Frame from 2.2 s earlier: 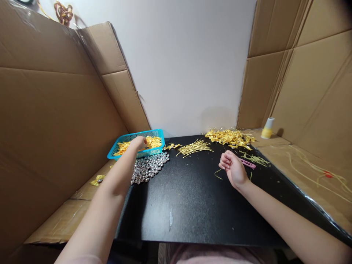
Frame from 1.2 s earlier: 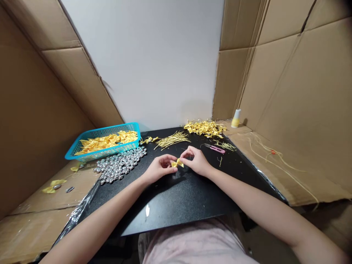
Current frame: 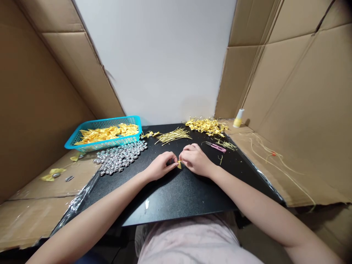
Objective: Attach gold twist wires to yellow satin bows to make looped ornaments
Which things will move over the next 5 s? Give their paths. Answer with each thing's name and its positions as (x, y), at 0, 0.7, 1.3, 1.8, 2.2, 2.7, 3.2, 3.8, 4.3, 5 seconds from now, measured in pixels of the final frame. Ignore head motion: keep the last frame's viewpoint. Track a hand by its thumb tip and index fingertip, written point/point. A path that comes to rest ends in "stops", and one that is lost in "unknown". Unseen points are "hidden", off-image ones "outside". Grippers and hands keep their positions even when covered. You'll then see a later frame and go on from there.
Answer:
left hand: (178, 163)/(175, 165) (177, 163)/(176, 165) (177, 163)/(174, 165) (177, 160)/(174, 163) (177, 158)/(174, 162) (178, 163)/(174, 164) (179, 163)/(172, 165) (177, 158)/(172, 160) (180, 159)/(178, 162) (177, 157)/(177, 158)
right hand: (185, 160)/(183, 164) (184, 160)/(184, 164) (184, 161)/(185, 163) (183, 160)/(184, 161) (183, 159)/(184, 160) (180, 158)/(186, 156) (179, 158)/(189, 155) (179, 154)/(193, 151) (180, 154)/(193, 152) (179, 158)/(188, 158)

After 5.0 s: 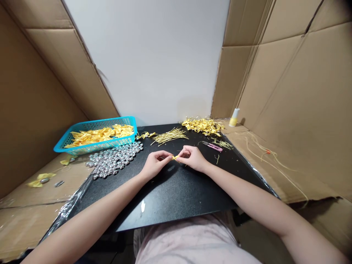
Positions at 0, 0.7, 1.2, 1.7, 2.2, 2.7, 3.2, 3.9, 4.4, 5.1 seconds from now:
yellow satin bow: (174, 158) (176, 153) (175, 155) (174, 155) (173, 154) (175, 152) (170, 144) (167, 98) (166, 100) (167, 101)
gold twist wire: (186, 164) (188, 162) (186, 164) (186, 164) (186, 163) (186, 162) (190, 156) (202, 148) (194, 152) (192, 151)
left hand: (173, 158)/(173, 158) (174, 156)/(173, 157) (173, 155)/(173, 158) (175, 158)/(175, 158) (171, 156)/(175, 155) (175, 156)/(173, 157) (171, 144)/(167, 145) (167, 102)/(164, 105) (169, 105)/(164, 107) (169, 107)/(165, 107)
right hand: (175, 159)/(184, 158) (178, 152)/(192, 151) (174, 161)/(188, 155) (174, 161)/(189, 155) (175, 155)/(186, 152) (176, 154)/(189, 154) (183, 139)/(188, 151) (185, 104)/(179, 105) (183, 110)/(179, 113) (185, 109)/(180, 114)

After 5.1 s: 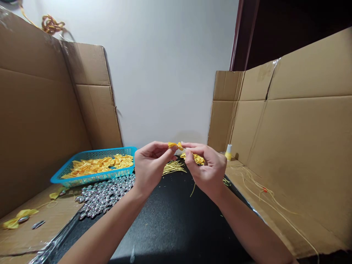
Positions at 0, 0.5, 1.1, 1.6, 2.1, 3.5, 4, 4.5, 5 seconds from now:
yellow satin bow: (176, 145) (176, 145) (176, 145) (177, 146) (177, 145) (177, 146) (179, 147) (177, 150) (179, 153)
gold twist wire: (194, 187) (194, 186) (194, 185) (195, 185) (194, 185) (193, 184) (191, 183) (192, 177) (185, 178)
left hand: (177, 149)/(174, 149) (178, 149)/(174, 150) (178, 149)/(174, 150) (178, 149)/(174, 150) (178, 148)/(174, 150) (178, 150)/(175, 150) (175, 154)/(175, 152) (175, 152)/(175, 142) (180, 158)/(181, 146)

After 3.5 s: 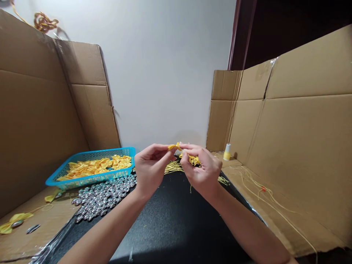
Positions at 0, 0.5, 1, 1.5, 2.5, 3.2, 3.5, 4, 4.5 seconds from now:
yellow satin bow: (175, 147) (176, 147) (174, 150) (177, 153) (175, 156) stops
gold twist wire: (191, 186) (188, 184) (189, 178) (183, 179) (199, 190) stops
left hand: (176, 151)/(173, 151) (172, 155)/(172, 153) (173, 153)/(173, 142) (177, 158)/(179, 146) (177, 161)/(178, 150) stops
right hand: (186, 154)/(183, 158) (184, 154)/(181, 155) (181, 153)/(180, 154) (181, 153)/(180, 156) (181, 158)/(179, 159) stops

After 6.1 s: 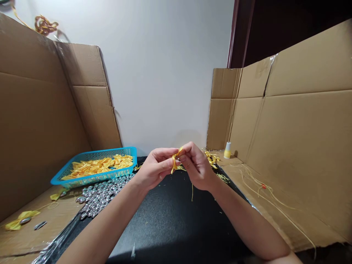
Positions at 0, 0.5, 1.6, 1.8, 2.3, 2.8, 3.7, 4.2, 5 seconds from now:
yellow satin bow: (175, 158) (173, 158) (173, 159) (174, 159) (176, 147) (175, 150) (174, 150) (175, 155) (176, 168)
gold twist wire: (193, 188) (191, 187) (190, 189) (192, 191) (178, 170) (177, 171) (177, 172) (176, 169) (182, 153)
left hand: (174, 162)/(175, 153) (172, 160)/(175, 152) (171, 162)/(172, 153) (173, 160)/(174, 152) (176, 154)/(173, 148) (176, 153)/(174, 147) (175, 152)/(173, 148) (177, 154)/(176, 149) (174, 169)/(178, 166)
right hand: (180, 158)/(179, 160) (179, 158)/(178, 160) (178, 159)/(178, 161) (177, 159)/(177, 162) (186, 150)/(185, 149) (178, 151)/(177, 153) (183, 149)/(183, 141) (174, 150)/(173, 154) (188, 135)/(188, 138)

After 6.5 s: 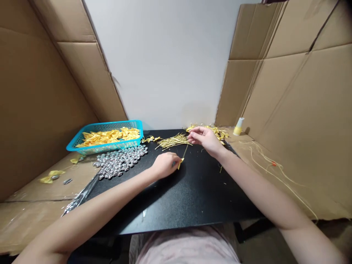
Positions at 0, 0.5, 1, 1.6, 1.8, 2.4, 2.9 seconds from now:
yellow satin bow: (180, 163) (181, 168) stops
gold twist wire: (186, 149) (188, 168) (184, 170) (178, 165) (178, 165) (178, 165) hidden
silver bead: hidden hidden (161, 151) (174, 160) (176, 161) stops
left hand: (179, 162)/(183, 164) (148, 155)/(147, 154) (163, 154)/(164, 154) (175, 162)/(174, 161) (176, 165)/(174, 163) (176, 166)/(173, 165) (179, 164)/(179, 163)
right hand: (188, 132)/(190, 132) (188, 150)/(190, 153) (180, 162)/(182, 164) (176, 167)/(180, 170) stops

